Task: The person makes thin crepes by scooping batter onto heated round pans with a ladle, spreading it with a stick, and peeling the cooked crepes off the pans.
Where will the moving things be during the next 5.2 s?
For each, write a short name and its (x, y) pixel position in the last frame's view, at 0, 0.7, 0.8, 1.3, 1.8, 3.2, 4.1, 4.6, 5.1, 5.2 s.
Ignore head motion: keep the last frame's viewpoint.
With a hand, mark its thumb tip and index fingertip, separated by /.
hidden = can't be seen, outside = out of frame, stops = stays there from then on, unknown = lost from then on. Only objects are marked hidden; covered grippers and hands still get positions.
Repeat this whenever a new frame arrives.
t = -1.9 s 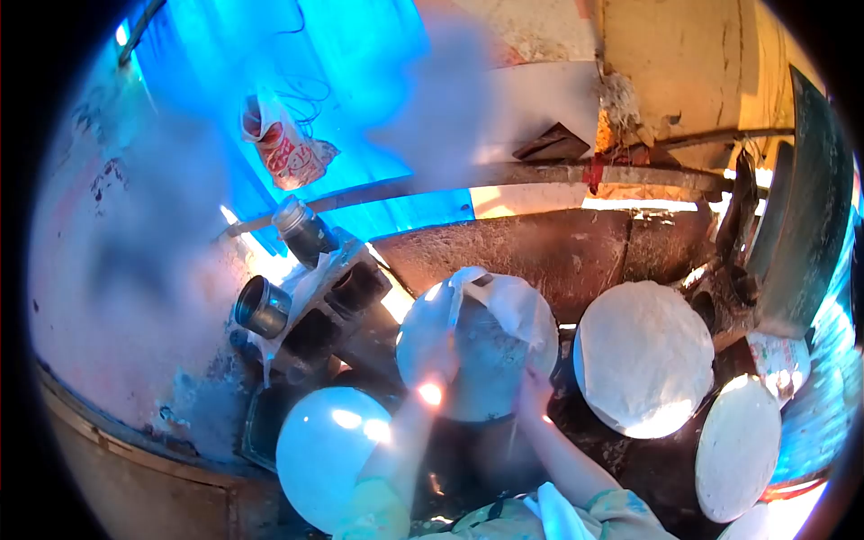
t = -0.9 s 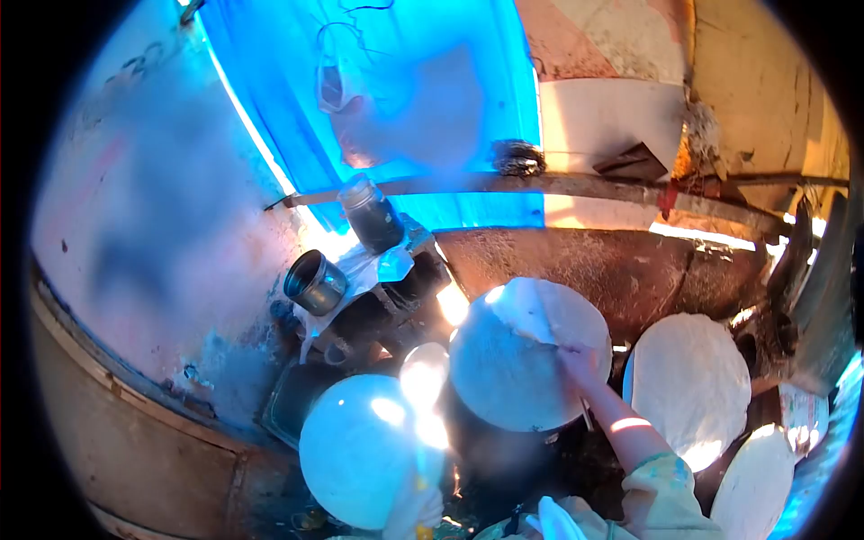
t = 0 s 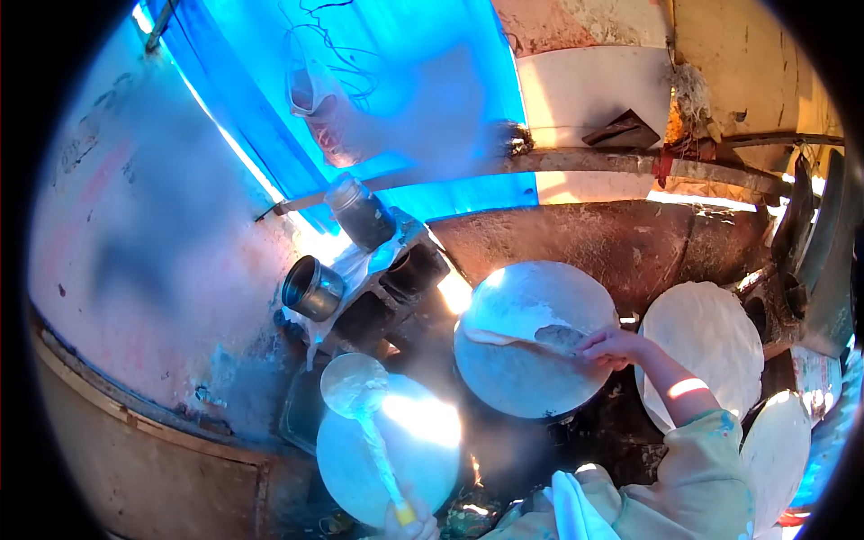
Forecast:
metal ladle with yellow handle: (374, 439) (385, 438) (382, 442) (378, 444) (406, 437) outside (429, 503) (442, 487) (470, 479) (472, 480)
long flat wooden stick: (547, 350) (545, 356) (558, 348) (553, 316) (519, 333) (520, 453) (571, 438) (617, 338) (586, 399) (565, 401)
left hand: (415, 516)/(404, 478) (425, 519)/(418, 478) (424, 521)/(417, 480) (421, 521)/(412, 479) (440, 511)/(434, 467) outside outside/(448, 521) outside/(458, 513) (467, 535)/(485, 503) (469, 534)/(486, 502)
right hand: (584, 344)/(581, 343) (585, 347)/(580, 347) (592, 336)/(587, 334) (571, 330)/(564, 325) (558, 336)/(554, 334) (515, 473)/(511, 476) (594, 456)/(591, 444) (614, 356)/(614, 348) (581, 414)/(580, 402) (568, 415)/(568, 402)

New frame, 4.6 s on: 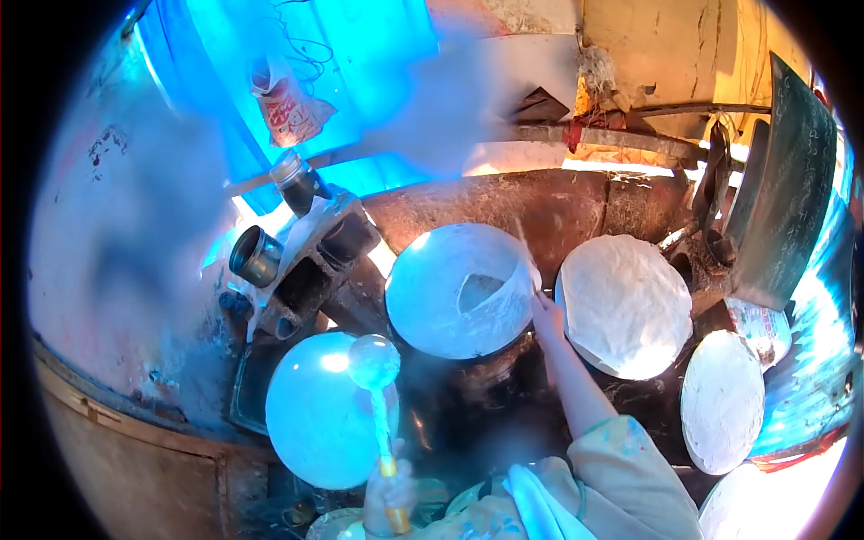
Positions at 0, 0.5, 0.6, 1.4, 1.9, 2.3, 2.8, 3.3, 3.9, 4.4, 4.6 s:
metal ladle with yellow handle: (381, 412) (406, 401) (407, 402) (438, 323) (425, 367) (374, 351) (326, 459) (342, 445) (460, 250) (460, 248) (446, 225)
long flat wooden stick: (536, 281) (511, 335) (491, 337) (495, 352) (474, 368) (459, 332) (518, 325) (540, 317) (512, 266) (501, 270) (508, 242)
left hand: (395, 476)/(399, 441) (411, 460)/(423, 426) (412, 459)/(425, 426) (464, 365)/(457, 346) (450, 377)/(449, 376) (389, 361)/(397, 351) (355, 500)/(357, 484) (366, 481)/(371, 466) (475, 269)/(470, 266) (478, 264)/(478, 265) (460, 242)/(465, 238)
right hand: (534, 297)/(535, 292) (508, 348)/(507, 339) (496, 350)/(495, 340) (518, 365)/(509, 363) (481, 368)/(465, 370) (480, 350)/(476, 330) (510, 327)/(512, 322) (542, 340)/(543, 326) (523, 284)/(523, 276) (504, 265)/(498, 267) (513, 248)/(506, 248)

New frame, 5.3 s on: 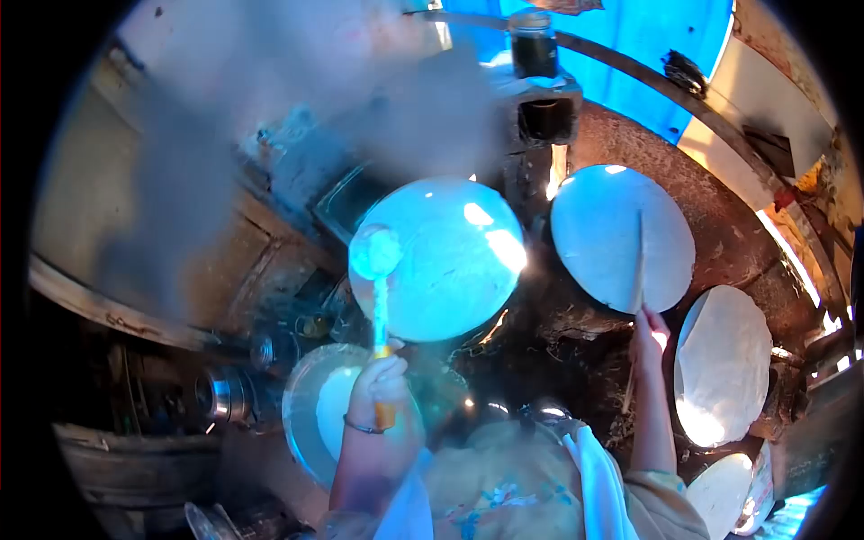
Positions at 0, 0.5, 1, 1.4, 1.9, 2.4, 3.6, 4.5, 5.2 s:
metal ladle with yellow handle: (381, 310) (346, 375) (473, 334) (460, 354) (470, 364) (351, 402) (337, 403) (323, 404) (289, 402)
long flat wooden stick: (639, 300) (520, 331) (547, 339) (510, 346) (548, 332) (500, 313) (483, 335) (467, 308) (445, 374)
left hand: (390, 353)/(399, 338) (365, 421)/(369, 407) (477, 382)/(475, 368) (482, 405)/(478, 394) (468, 413)/(478, 401) (366, 438)/(372, 428) (358, 437)/(358, 426) (342, 434)/(342, 424) (301, 419)/(299, 411)
right hand: (636, 309)/(637, 302) (517, 366)/(532, 347) (546, 364)/(556, 346) (519, 380)/(525, 363) (547, 410)/(553, 381) (512, 349)/(517, 334) (498, 368)/(502, 354) (483, 337)/(478, 312) (473, 410)/(467, 381)

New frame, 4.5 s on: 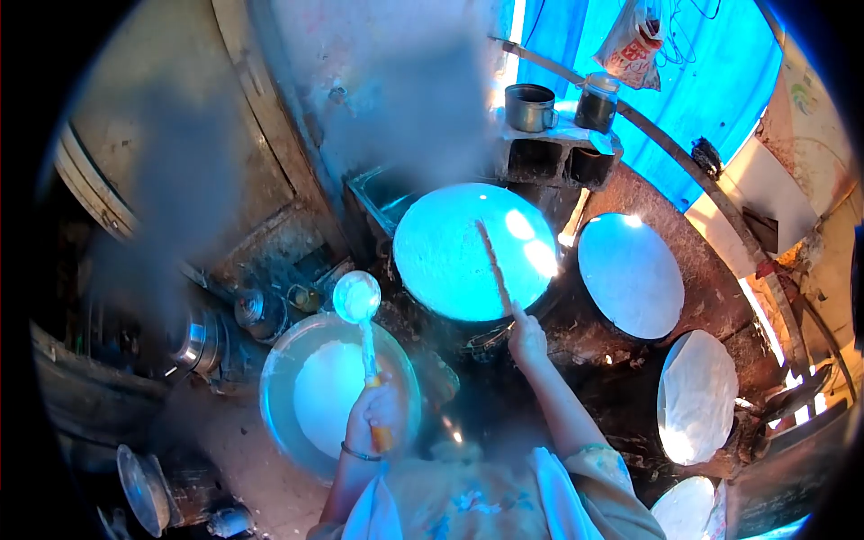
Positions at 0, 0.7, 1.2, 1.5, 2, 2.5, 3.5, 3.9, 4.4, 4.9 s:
metal ladle with yellow handle: (369, 348) (325, 342) (353, 333) (346, 339) (327, 332) (392, 275) (605, 359) (628, 393) (634, 520) outside
long flat wooden stick: (506, 297) (476, 351) (508, 324) (503, 329) (505, 325) (527, 391) (708, 404) (661, 515) outside outside
thin round crepe: (698, 397) (698, 397) (698, 397) (698, 397) (698, 397) (698, 397) (714, 413) (641, 491) outside outside
left hand: (380, 384)/(384, 373) (332, 364)/(334, 354) (359, 365)/(365, 353) (356, 372)/(361, 361) (336, 359)/(340, 350) (398, 314)/(411, 307) (591, 387)/(603, 384) (607, 411)/(620, 413) (612, 519)/(617, 532) outside
right hand: (515, 325)/(515, 302) (494, 390)/(496, 360) (509, 364)/(514, 347) (507, 376)/(510, 343) (499, 359)/(506, 342) (529, 422)/(534, 409) (707, 445)/(706, 445) outside outside outside

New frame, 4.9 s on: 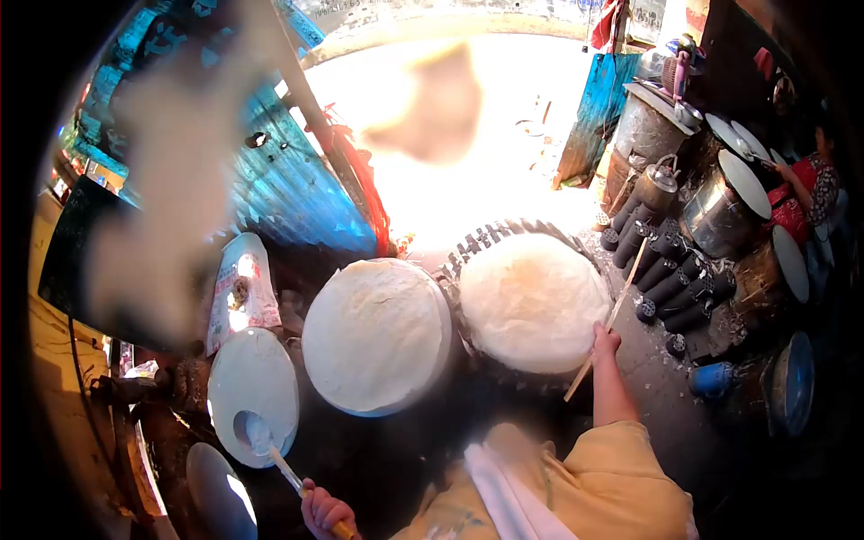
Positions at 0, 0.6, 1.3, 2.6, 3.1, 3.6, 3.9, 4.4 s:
metal ladle with yellow handle: (286, 470) (301, 474) outside (306, 467) (300, 496) outside outside outside
long flat wooden stick: (610, 319) (584, 316) (356, 407) (608, 327) (619, 311) (413, 307) (356, 524) outside
left hand: (304, 492)/(306, 479) (325, 496)/(324, 484) outside (317, 485)/(320, 475) (320, 510)/(316, 500) outside outside outside
right hand: (596, 318)/(597, 320) (575, 318)/(570, 323) (367, 403)/(369, 399) (594, 331)/(593, 337) (611, 317)/(609, 319) (419, 337)/(407, 320) (394, 517)/(382, 514) outside

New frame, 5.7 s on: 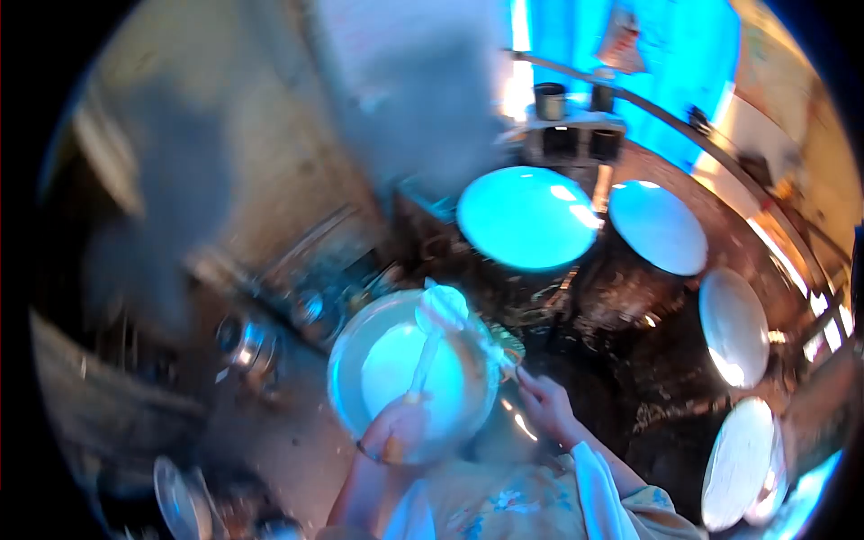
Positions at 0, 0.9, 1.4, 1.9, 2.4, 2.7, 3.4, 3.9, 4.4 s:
metal ladle with yellow handle: (425, 362) (762, 368) (756, 345) (760, 313) (750, 295) (731, 281) (708, 266) (719, 241) (720, 240)
long flat wooden stick: (502, 359) (736, 396) (738, 375) (746, 365) (740, 337) (738, 331) (741, 334) (759, 342) (747, 317)
left hand: (416, 401)/(430, 393) (751, 383)/(754, 375) (739, 344)/(749, 343) (744, 314)/(752, 313) (730, 296)/(740, 293) (713, 293)/(719, 284) (694, 290)/(696, 278) (712, 272)/(713, 265) (716, 276)/(715, 264)
right hand: (522, 389)/(519, 370) (723, 406)/(726, 404) (730, 379)/(729, 377) (735, 361)/(734, 359) (735, 345)/(734, 345) (736, 333)/(733, 336) (743, 345)/(739, 346) (760, 362)/(757, 361) (753, 333)/(750, 334)

